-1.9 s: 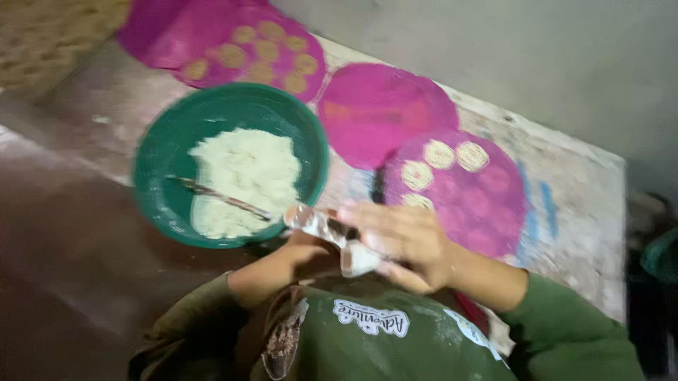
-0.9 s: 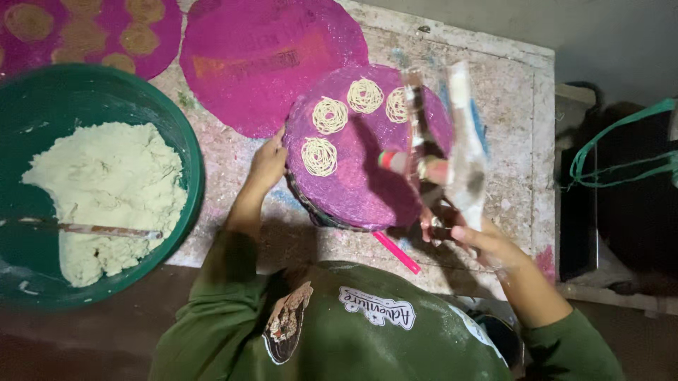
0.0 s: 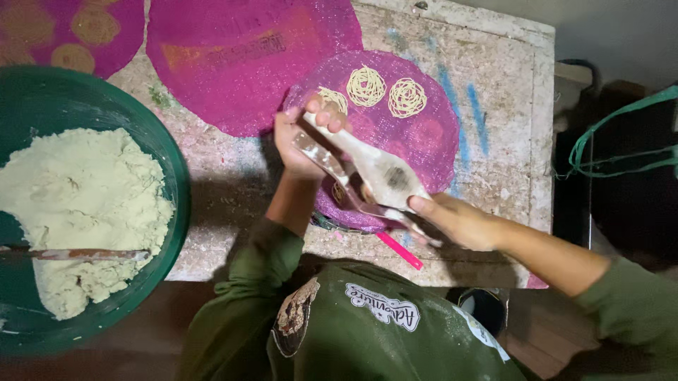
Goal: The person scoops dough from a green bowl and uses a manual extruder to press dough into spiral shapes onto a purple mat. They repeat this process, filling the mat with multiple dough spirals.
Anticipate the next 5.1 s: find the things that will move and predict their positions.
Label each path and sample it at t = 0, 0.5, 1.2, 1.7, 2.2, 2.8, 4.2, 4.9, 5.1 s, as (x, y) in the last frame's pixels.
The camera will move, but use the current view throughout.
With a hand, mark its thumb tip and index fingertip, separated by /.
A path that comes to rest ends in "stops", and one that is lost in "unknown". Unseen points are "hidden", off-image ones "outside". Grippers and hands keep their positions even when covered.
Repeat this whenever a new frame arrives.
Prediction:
wooden dough press: (383, 182) (387, 176) (390, 150) (395, 167) (387, 133) (395, 113) (420, 130) (440, 118) (437, 116)
left hand: (295, 108)/(311, 113) (298, 99)/(314, 109) (329, 170)/(340, 154) (291, 79)/(342, 80) (293, 58)/(316, 78) (295, 36)/(322, 55) (342, 41)/(365, 67) (364, 41)/(381, 63) (373, 44)/(398, 61)
right hand: (419, 198)/(416, 232) (421, 193)/(420, 223) (418, 177)/(414, 188) (436, 170)/(416, 202) (420, 142)/(420, 174) (424, 129)/(429, 153) (449, 145)/(444, 168) (468, 134)/(467, 157) (465, 134)/(463, 154)

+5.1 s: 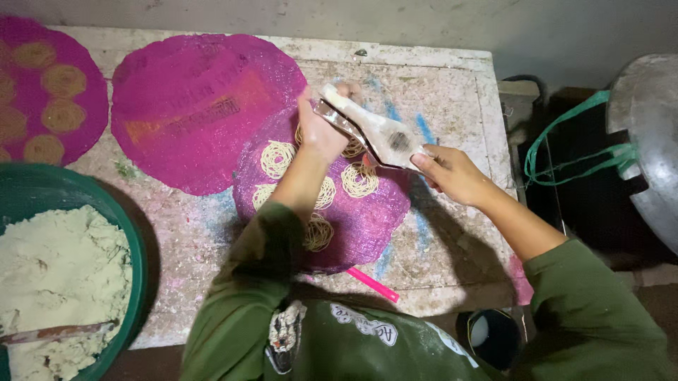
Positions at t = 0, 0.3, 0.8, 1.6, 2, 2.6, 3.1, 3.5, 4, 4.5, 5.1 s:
wooden dough press: (388, 143) (391, 136) (380, 195) (372, 197) (387, 190) (416, 167) (214, 362) outside outside outside outside
flat wooden spatula: (51, 333) (51, 333) (51, 333) (51, 333) (51, 333) (51, 333) (51, 333) (51, 333) (51, 333) (63, 280) (65, 257)
left hand: (319, 89)/(343, 100) (340, 124)/(354, 135) (291, 132)/(319, 138) (283, 137)/(306, 154) (319, 141)/(348, 151) (346, 189)/(346, 167) (262, 369)/(278, 346) (25, 371)/(43, 347) outside outside outside
right hand: (415, 156)/(421, 174) (419, 155)/(424, 168) (414, 196)/(419, 227) (401, 205)/(403, 216) (419, 202)/(427, 221) (438, 193)/(432, 207) (279, 368)/(275, 286) outside outside (99, 271)/(104, 258) (106, 250)/(105, 244)

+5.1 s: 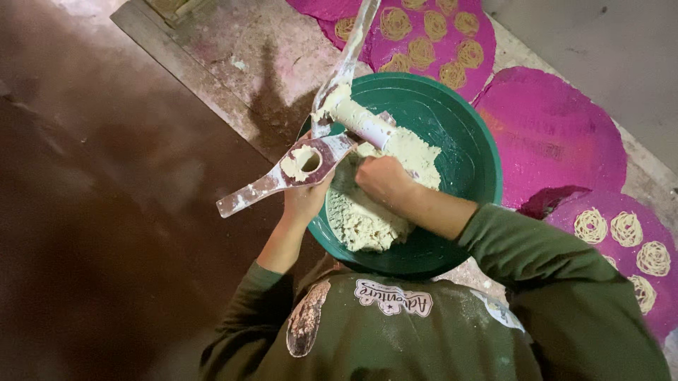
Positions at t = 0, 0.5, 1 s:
wooden dough press: (320, 146) (312, 128) (350, 132)
flat wooden spatula: (355, 167) (401, 195) (392, 150)
left hand: (334, 162)/(321, 138) (327, 143)/(311, 108) (353, 160)/(351, 138)
right hand: (374, 182)/(375, 177) (426, 202)/(417, 194) (425, 164)/(409, 151)

